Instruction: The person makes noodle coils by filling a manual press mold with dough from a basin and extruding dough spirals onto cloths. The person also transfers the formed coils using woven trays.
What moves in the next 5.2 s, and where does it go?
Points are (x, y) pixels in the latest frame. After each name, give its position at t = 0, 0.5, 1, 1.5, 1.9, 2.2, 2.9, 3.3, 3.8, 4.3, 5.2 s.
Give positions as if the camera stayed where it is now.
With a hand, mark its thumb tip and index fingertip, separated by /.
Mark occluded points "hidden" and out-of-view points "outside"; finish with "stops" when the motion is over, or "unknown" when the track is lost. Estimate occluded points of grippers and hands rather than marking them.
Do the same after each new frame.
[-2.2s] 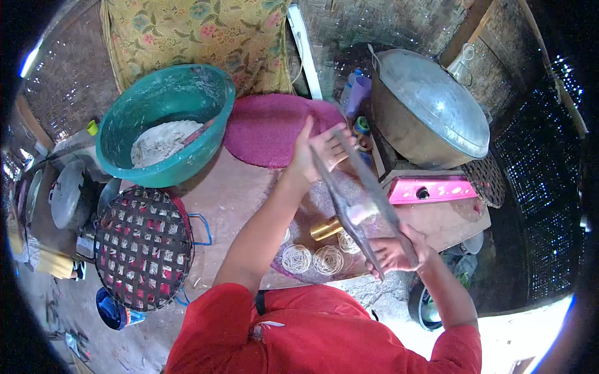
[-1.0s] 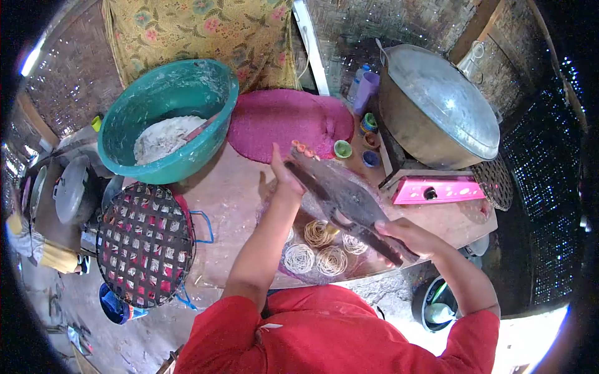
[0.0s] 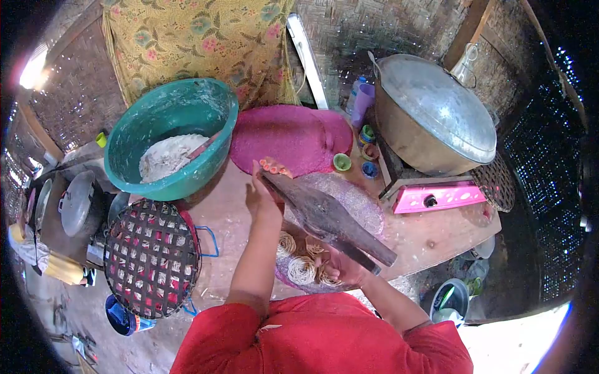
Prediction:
wooden press mold with brass cylinder: (315, 228) (348, 211) (353, 209) (357, 210) (348, 208) (343, 209) (374, 203) (381, 212) (388, 211) (384, 217) (362, 188)
wooden press plunger with white piston: (323, 213) (366, 199) (365, 196) (368, 198) (357, 195) (352, 197) (384, 193) (390, 203) (395, 203) (392, 210) (370, 182)
left hand: (252, 160)/(262, 166) (293, 123)/(318, 136) (297, 141)/(316, 146) (301, 144)/(317, 149) (291, 136)/(303, 143) (288, 140)/(297, 149) (320, 129)/(339, 143) (329, 145)/(346, 154) (336, 148)/(348, 158) (340, 155)/(348, 167) (282, 115)/(298, 137)
right hand: (334, 243)/(315, 247) (396, 214)/(374, 236) (390, 207)/(381, 231) (393, 209)/(389, 237) (380, 208)/(374, 224) (374, 199)/(345, 209) (416, 202)/(396, 227) (419, 209)/(413, 241) (421, 210)/(422, 242) (421, 224)/(421, 251) (381, 227)/(383, 214)

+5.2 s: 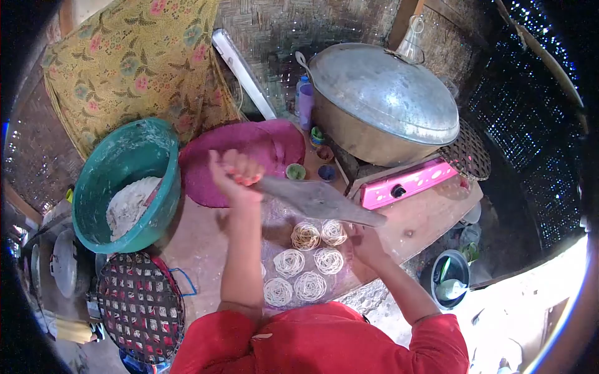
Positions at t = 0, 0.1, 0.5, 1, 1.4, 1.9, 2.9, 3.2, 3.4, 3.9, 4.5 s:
wooden press mold with brass cylinder: (309, 208) (284, 214) (181, 287) (172, 296) (170, 295) (167, 295) (166, 298) (169, 307) (166, 312) (224, 286) (180, 311)
wooden press plunger with white piston: (316, 199) (287, 206) (184, 276) (174, 285) (172, 285) (168, 285) (168, 288) (172, 297) (170, 302) (233, 273) (103, 328)
left hand: (209, 151)/(228, 172) (161, 163)/(188, 192) (88, 271)/(138, 290) (93, 264)/(133, 285) (94, 261)/(133, 284) (94, 265)/(129, 286) (99, 262)/(131, 281) (103, 263)/(136, 283) (79, 271)/(119, 292) (219, 280)/(218, 261) (196, 342)/(203, 323)
right hand: (349, 232)/(348, 218) (352, 230)/(349, 220) (315, 238)/(315, 235) (311, 234)/(310, 232) (316, 236)/(317, 231) (312, 240)/(312, 234) (313, 242)/(311, 239) (315, 243)/(309, 236) (316, 241)/(309, 235) (266, 298)/(272, 290) (120, 340)/(81, 299)

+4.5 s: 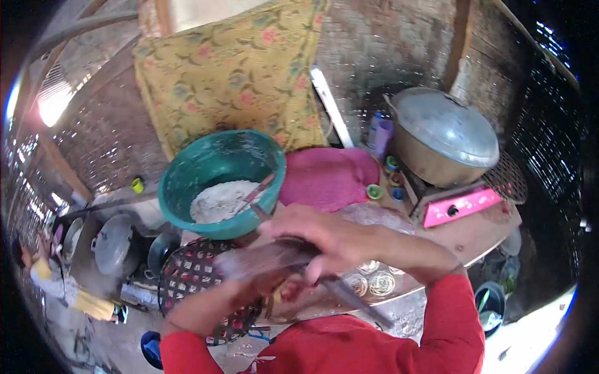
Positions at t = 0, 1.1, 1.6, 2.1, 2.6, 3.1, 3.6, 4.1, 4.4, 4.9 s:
wooden press mold with brass cylinder: (304, 271) (153, 165) (163, 152) (185, 162) (174, 166) (169, 164) (166, 165) (174, 163) (174, 135) (184, 122)
wooden press plunger with white piston: (281, 254) (184, 165) (182, 133) (174, 142) (173, 140) (170, 140) (167, 139) (178, 138) (162, 142) (131, 153)
flat wooden spatula: (258, 190) (244, 192) (197, 179) (208, 181) (215, 187) (240, 210) (203, 189) (213, 209) (222, 177) (213, 95)
left hand: (312, 299)/(322, 282) (171, 157)/(164, 150) (174, 138)/(168, 133) (184, 147)/(178, 150) (183, 154)/(170, 150) (178, 155)/(164, 149) (175, 154)/(164, 150) (186, 154)/(172, 148) (178, 129)/(169, 124) (194, 122)/(187, 107)
right hand: (296, 264)/(267, 227) (241, 177)/(240, 176) (227, 172)/(220, 172) (234, 260)/(223, 259) (213, 197)/(207, 194) (258, 194)/(258, 195) (226, 181)/(216, 178) (226, 211)/(220, 211) (234, 174)/(231, 175) (237, 89)/(234, 85)

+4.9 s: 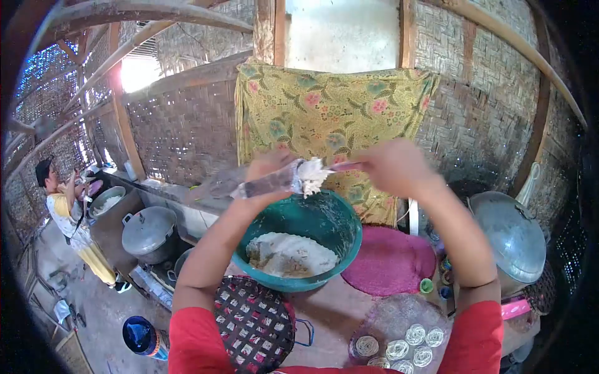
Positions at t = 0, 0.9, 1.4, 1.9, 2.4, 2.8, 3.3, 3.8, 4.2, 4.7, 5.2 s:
wooden press mold with brass cylinder: (292, 178) (273, 167) (272, 179) (251, 166) (225, 145) (279, 220) (363, 326) (406, 348) (466, 314) (448, 309) (454, 304)
wooden press plunger with white piston: (223, 183) (211, 221) (203, 217) (229, 230) (220, 229) (340, 301) (434, 323) (451, 335) (475, 310) (457, 300) (464, 295)
flat wooden spatula: (337, 167) (323, 170) (320, 177) (308, 167) (308, 257) (328, 254) stops
left hand: (302, 182)/(300, 164) (289, 174)/(278, 166) (278, 183)/(274, 172) (258, 171)/(254, 161) (238, 159)/(235, 151) (291, 226)/(290, 220) (370, 343)/(375, 324) (407, 371)/(419, 349) (477, 271)/(446, 245) (443, 261)/(437, 267) (448, 255)/(439, 258)
right hand: (364, 173)/(360, 165) (365, 183)/(360, 175) (366, 188)/(362, 179) (341, 193)/(338, 186) (321, 254)/(323, 247) (368, 280)/(319, 302) (425, 343)/(444, 300) (457, 359)/(454, 331) (472, 351)/(469, 331) (465, 320)/(459, 330) (473, 315)/(468, 327)

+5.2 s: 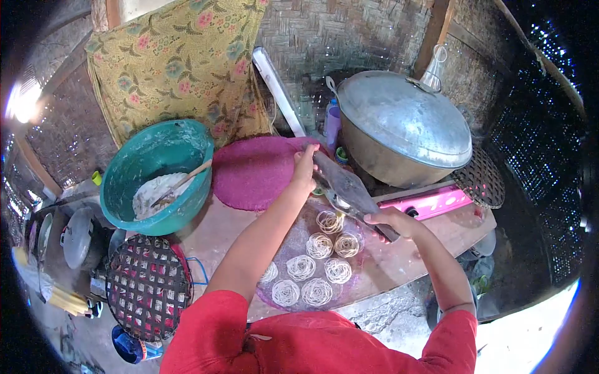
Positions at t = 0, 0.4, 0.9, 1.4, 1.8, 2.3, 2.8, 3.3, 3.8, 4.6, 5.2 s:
wooden press mold with brass cylinder: (341, 204) (339, 206) (319, 207) (311, 198) (308, 192) (309, 192) (296, 207) (303, 209) (295, 221) (286, 223) (273, 218)
wooden press plunger with white piston: (350, 190) (348, 193) (328, 196) (319, 186) (315, 179) (315, 181) (301, 194) (311, 198) (300, 208) (288, 212) (280, 200)
left hand: (316, 145)/(310, 151) (315, 149)/(309, 156) (298, 153)/(291, 160) (284, 147)/(281, 154) (276, 141)/(274, 145) (276, 143)/(273, 145) (265, 163)/(263, 167) (267, 152)/(263, 157) (255, 168)/(255, 172) (248, 174)/(246, 176) (194, 159)/(220, 157)
right hand: (366, 215)/(370, 231) (365, 222)/(369, 235) (344, 220)/(349, 234) (333, 202)/(335, 220) (332, 196)/(342, 216) (332, 196)/(348, 217) (320, 208)/(330, 223) (332, 213)/(333, 233) (320, 223)/(336, 245) (308, 230)/(327, 244) (318, 207)/(317, 231)

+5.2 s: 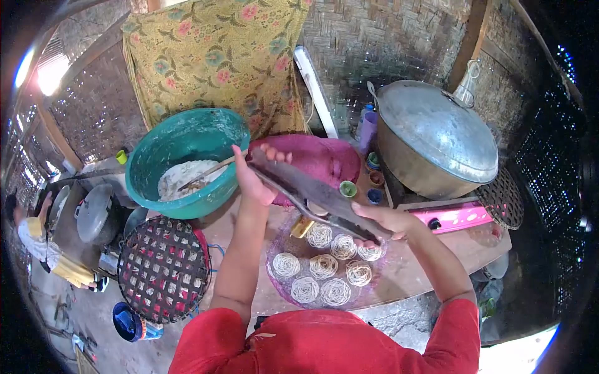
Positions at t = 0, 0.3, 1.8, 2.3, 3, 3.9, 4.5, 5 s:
wooden press mold with brass cylinder: (310, 212) (294, 225) (291, 220) (294, 220) (306, 216) (227, 236) (104, 159) (93, 136)
wooden press plunger with white piston: (319, 195) (298, 215) (295, 210) (299, 211) (315, 204) (166, 189) (190, 113) (136, 150)
left hand: (235, 146)/(262, 147) (235, 183)/(248, 188) (266, 209)/(276, 212) (272, 217)/(281, 226) (299, 242)/(289, 211) (241, 248)/(245, 237) (122, 151)/(123, 145) (107, 132)/(107, 128)
right hand: (354, 206)/(349, 230) (319, 218)/(331, 244) (321, 218)/(322, 236) (321, 222)/(320, 236) (353, 224)/(345, 243) (168, 207)/(147, 165) (221, 78)/(220, 82) (164, 121)/(166, 118)

